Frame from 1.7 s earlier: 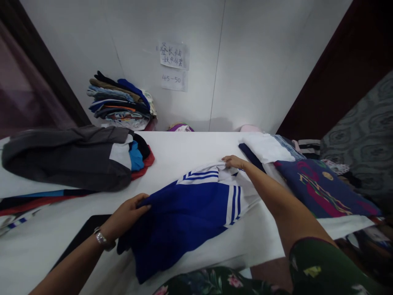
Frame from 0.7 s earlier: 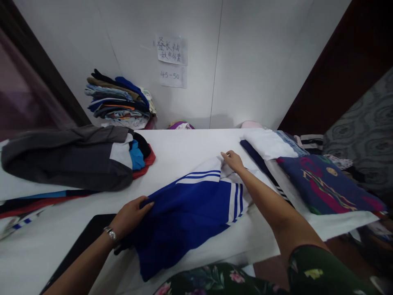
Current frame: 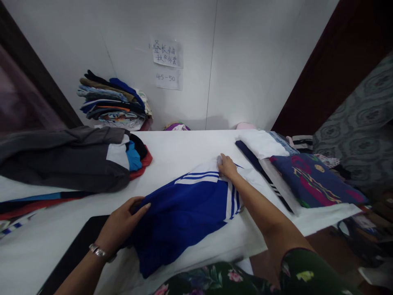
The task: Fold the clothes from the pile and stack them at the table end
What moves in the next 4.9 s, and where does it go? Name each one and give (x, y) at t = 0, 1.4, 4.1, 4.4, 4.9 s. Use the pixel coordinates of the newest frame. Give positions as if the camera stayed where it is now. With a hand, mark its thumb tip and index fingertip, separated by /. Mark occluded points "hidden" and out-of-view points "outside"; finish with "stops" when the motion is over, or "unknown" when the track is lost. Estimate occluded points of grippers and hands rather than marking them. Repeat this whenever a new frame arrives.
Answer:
left hand: (149, 205)/(146, 201) (141, 239)/(139, 250) (139, 235)/(133, 238) unknown
right hand: (218, 164)/(220, 154) (194, 199)/(188, 195) (249, 181)/(246, 179) (253, 197)/(249, 184) (246, 180)/(241, 177)

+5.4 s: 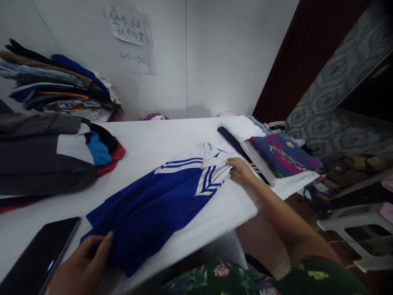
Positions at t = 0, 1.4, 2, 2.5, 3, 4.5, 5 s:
blue and white striped top: (169, 198) (166, 198) (177, 198) (177, 199) (176, 197) (200, 166) (202, 168)
right hand: (231, 170)/(226, 164) (200, 187)/(195, 170) (188, 186)/(183, 174) (177, 189)/(172, 174) (161, 206)/(158, 189) unknown

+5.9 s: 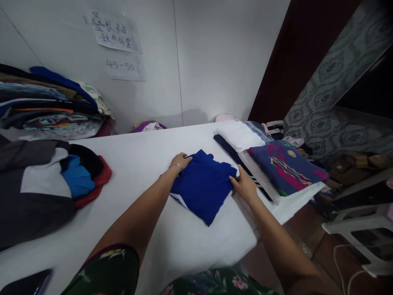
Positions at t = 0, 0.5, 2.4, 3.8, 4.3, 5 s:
blue and white striped top: (203, 184) (202, 187) (199, 185) (189, 191) (186, 190) (292, 135)
right hand: (230, 176)/(238, 166) (226, 172)/(227, 166) (239, 185)/(240, 177) (216, 191)/(218, 182) (222, 189)/(222, 181) (321, 152)/(323, 148)

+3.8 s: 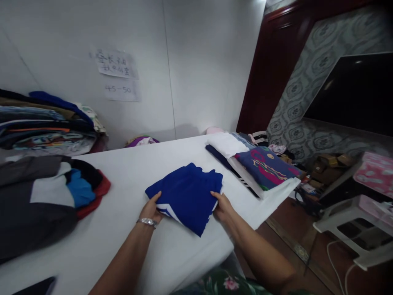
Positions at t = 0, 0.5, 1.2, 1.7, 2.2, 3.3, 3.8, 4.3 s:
blue and white striped top: (185, 195) (183, 191) (267, 140) (261, 160) (265, 160) (266, 164) stops
left hand: (164, 192)/(166, 189) (155, 183)/(163, 178) (239, 122)/(245, 124) unknown
right hand: (210, 191)/(211, 185) (215, 187)/(214, 182) (288, 151)/(289, 148) (280, 167)/(281, 164) unknown

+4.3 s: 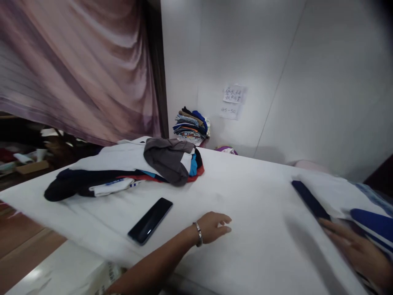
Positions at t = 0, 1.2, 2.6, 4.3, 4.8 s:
grey and white zip hoodie: (157, 160) (159, 160) (179, 174) (180, 182) (187, 180)
left hand: (230, 230)/(231, 223) (159, 151)/(148, 149) (250, 215)/(241, 202) (207, 172)/(211, 168) unknown
right hand: (313, 234)/(305, 223) (213, 230)/(208, 220) (250, 203)/(236, 199) (223, 237)/(214, 221) (254, 204)/(253, 201)

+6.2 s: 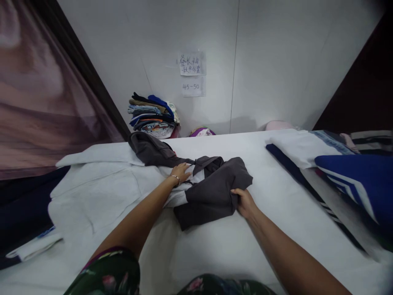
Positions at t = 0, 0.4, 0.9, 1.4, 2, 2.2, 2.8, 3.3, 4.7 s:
grey and white zip hoodie: (154, 184) (155, 191) (155, 190) (197, 190) (225, 214) (228, 211) (226, 210) (227, 215) hidden
left hand: (191, 174)/(190, 168) (190, 197)/(195, 196) (173, 211)/(180, 196) (243, 217)/(237, 215) (231, 169)/(228, 167) (223, 171)/(219, 166) (209, 164)/(207, 166) (209, 159)/(207, 168) unknown
right hand: (231, 191)/(232, 178) (232, 193)/(233, 180) (233, 194)/(235, 182) (279, 160)/(276, 152) (279, 175)/(282, 165) (265, 183)/(267, 167) (359, 246)/(358, 225) (274, 187)/(273, 181) unknown

